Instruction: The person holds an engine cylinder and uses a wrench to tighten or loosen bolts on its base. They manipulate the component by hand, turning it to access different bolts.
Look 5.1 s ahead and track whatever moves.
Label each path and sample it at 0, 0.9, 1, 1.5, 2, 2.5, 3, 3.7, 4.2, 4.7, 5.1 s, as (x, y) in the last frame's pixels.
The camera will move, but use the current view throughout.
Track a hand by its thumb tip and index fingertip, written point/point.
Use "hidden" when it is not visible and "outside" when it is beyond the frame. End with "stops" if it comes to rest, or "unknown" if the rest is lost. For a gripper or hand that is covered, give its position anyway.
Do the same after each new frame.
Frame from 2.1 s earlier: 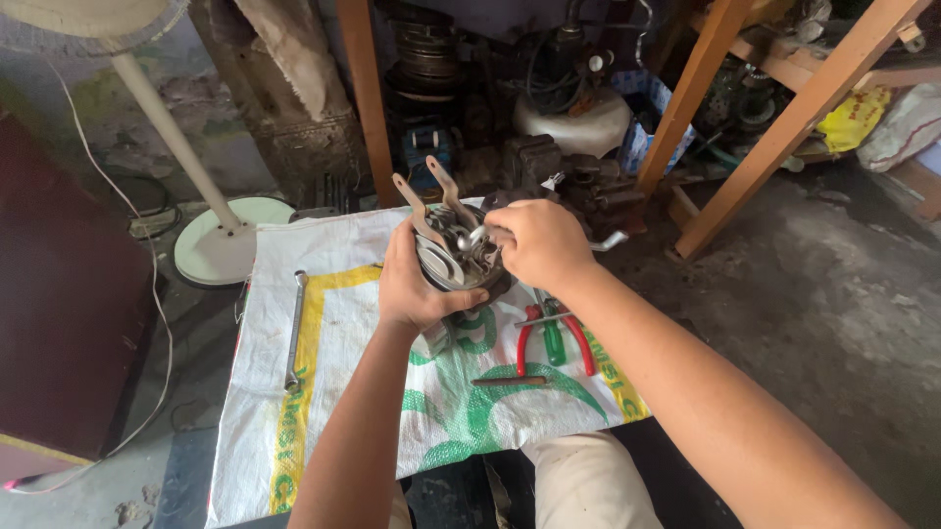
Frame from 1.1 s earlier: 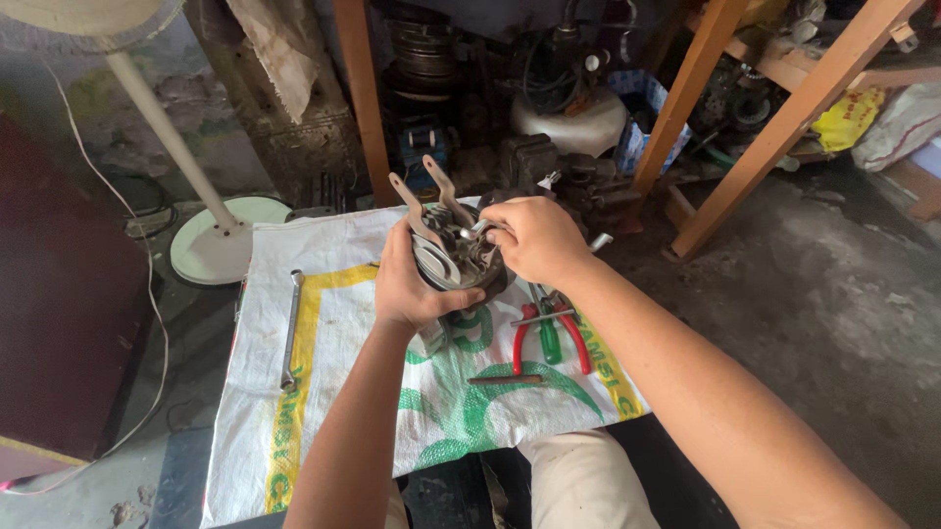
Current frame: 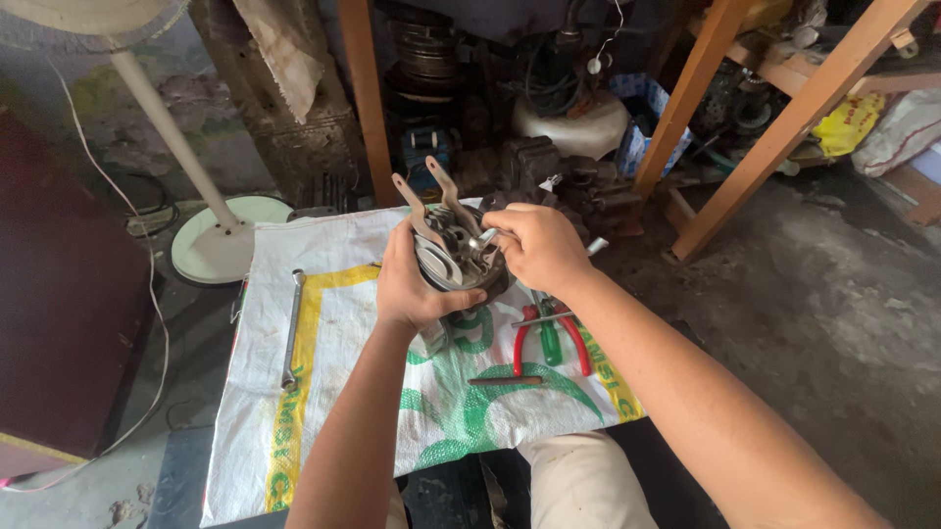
silver offset ring wrench: (540, 242) (596, 268) (603, 281) (602, 314) (578, 251) (562, 270) (561, 276) (559, 235) (515, 218) (514, 241) (510, 237)
right hand: (498, 238)/(485, 223) (608, 244)/(616, 237) (625, 252)/(631, 251) (590, 306)/(606, 320) (577, 239)/(589, 275) (542, 242)/(553, 278) (539, 247)/(541, 276) (552, 234)/(553, 243) (487, 238)/(490, 219) (500, 247)/(487, 225) (501, 248)/(483, 225)

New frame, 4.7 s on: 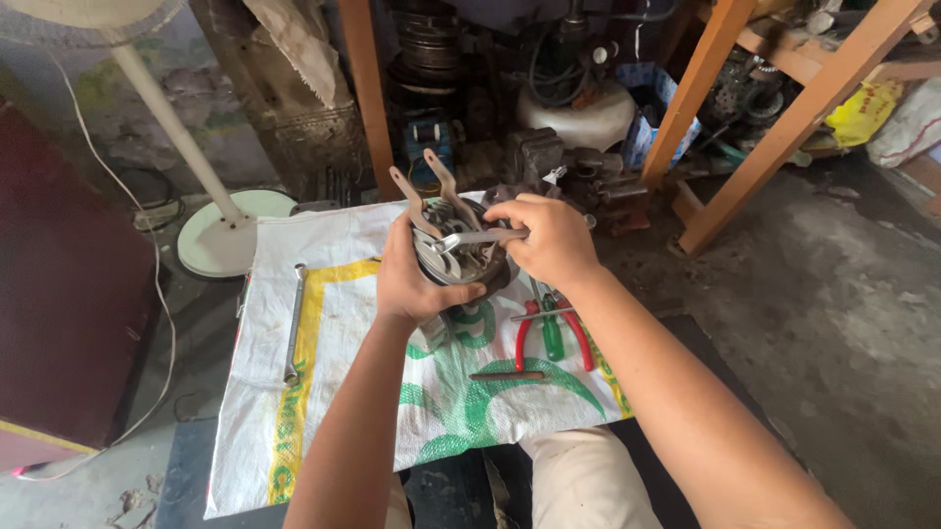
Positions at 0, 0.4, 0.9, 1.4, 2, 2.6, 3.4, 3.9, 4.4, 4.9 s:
silver offset ring wrench: (518, 234) (513, 230) (514, 229) (517, 233) (515, 232) (520, 238) (528, 234) (530, 256) (533, 261) (537, 263)
left hand: (481, 290)/(430, 210) (482, 291)/(430, 209) (481, 290)/(427, 208) (482, 290)/(427, 208) (481, 291)/(429, 210) (481, 291)/(429, 210) (481, 289)/(429, 209) (480, 285)/(427, 205) (478, 292)/(418, 196) (499, 228)/(496, 222)
right hand: (503, 240)/(491, 218) (505, 241)/(486, 217) (501, 238)/(491, 219) (511, 240)/(494, 215) (505, 240)/(489, 221) (503, 240)/(495, 218) (503, 220)/(496, 217) (507, 268)/(509, 246) (508, 261)/(515, 252) (508, 261)/(516, 256)

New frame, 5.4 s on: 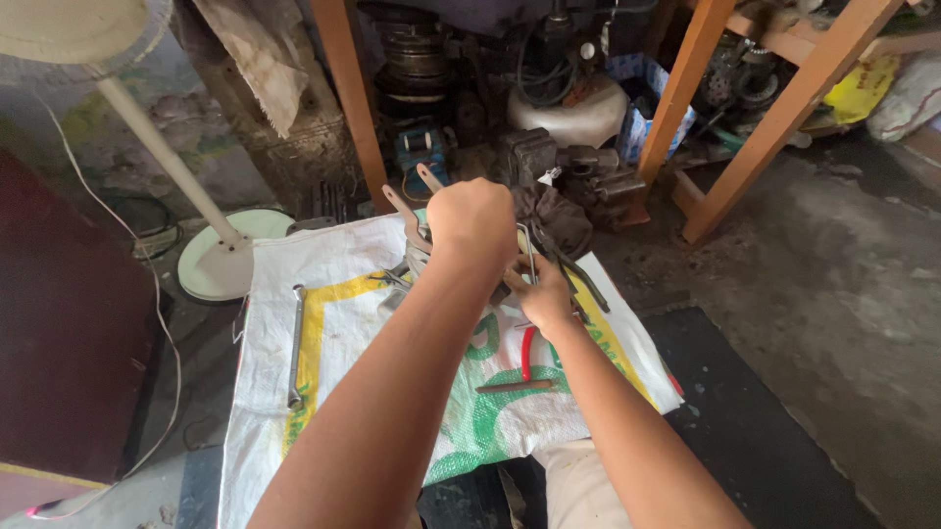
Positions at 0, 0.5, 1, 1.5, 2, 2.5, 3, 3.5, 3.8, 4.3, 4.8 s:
left hand: (491, 241)/(490, 230) (496, 250)/(482, 234) (489, 247)/(484, 242) (493, 251)/(478, 238) (487, 247)/(480, 241) (491, 242)/(477, 232) (490, 244)/(474, 231) (487, 242)/(471, 235) (492, 245)/(476, 232) (491, 219)/(472, 230) (504, 216)/(482, 229)

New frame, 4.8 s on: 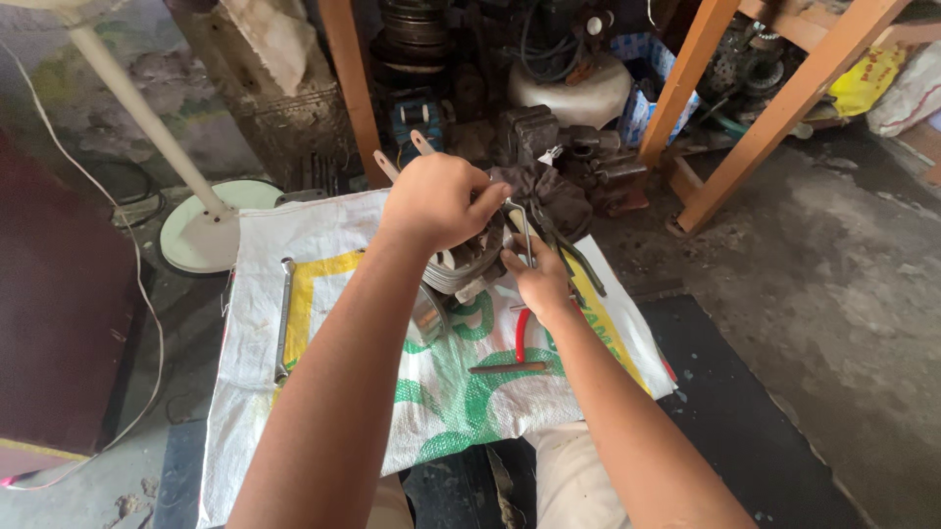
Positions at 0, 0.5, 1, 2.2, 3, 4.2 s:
left hand: (505, 192)/(482, 205) (510, 199)/(475, 209) (513, 198)/(487, 207) (492, 201)/(476, 204) (484, 215)/(472, 206) (496, 209)/(476, 207)

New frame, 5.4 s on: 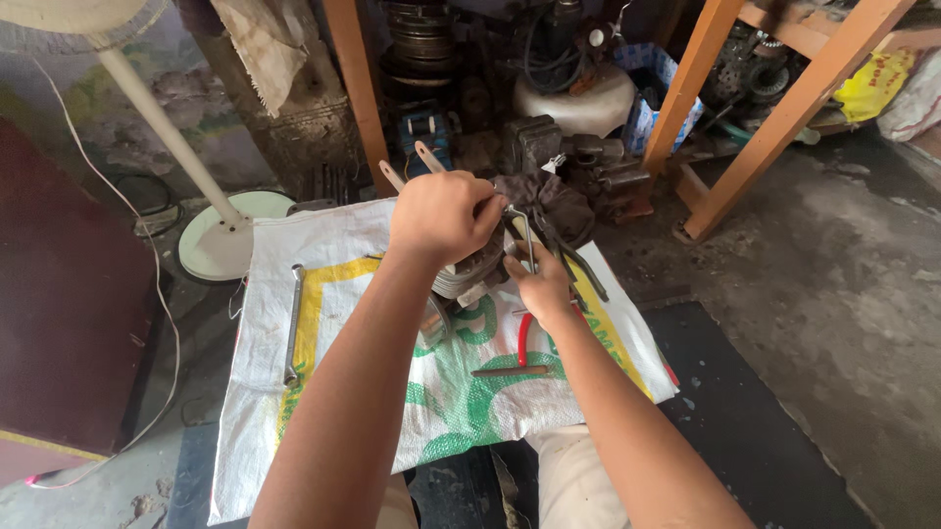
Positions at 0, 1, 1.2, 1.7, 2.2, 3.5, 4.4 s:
left hand: (500, 202)/(479, 211) (500, 196)/(478, 209) (500, 190)/(478, 208) (503, 194)/(483, 203) (497, 211)/(489, 205) (488, 225)/(472, 212) (497, 220)/(474, 214)

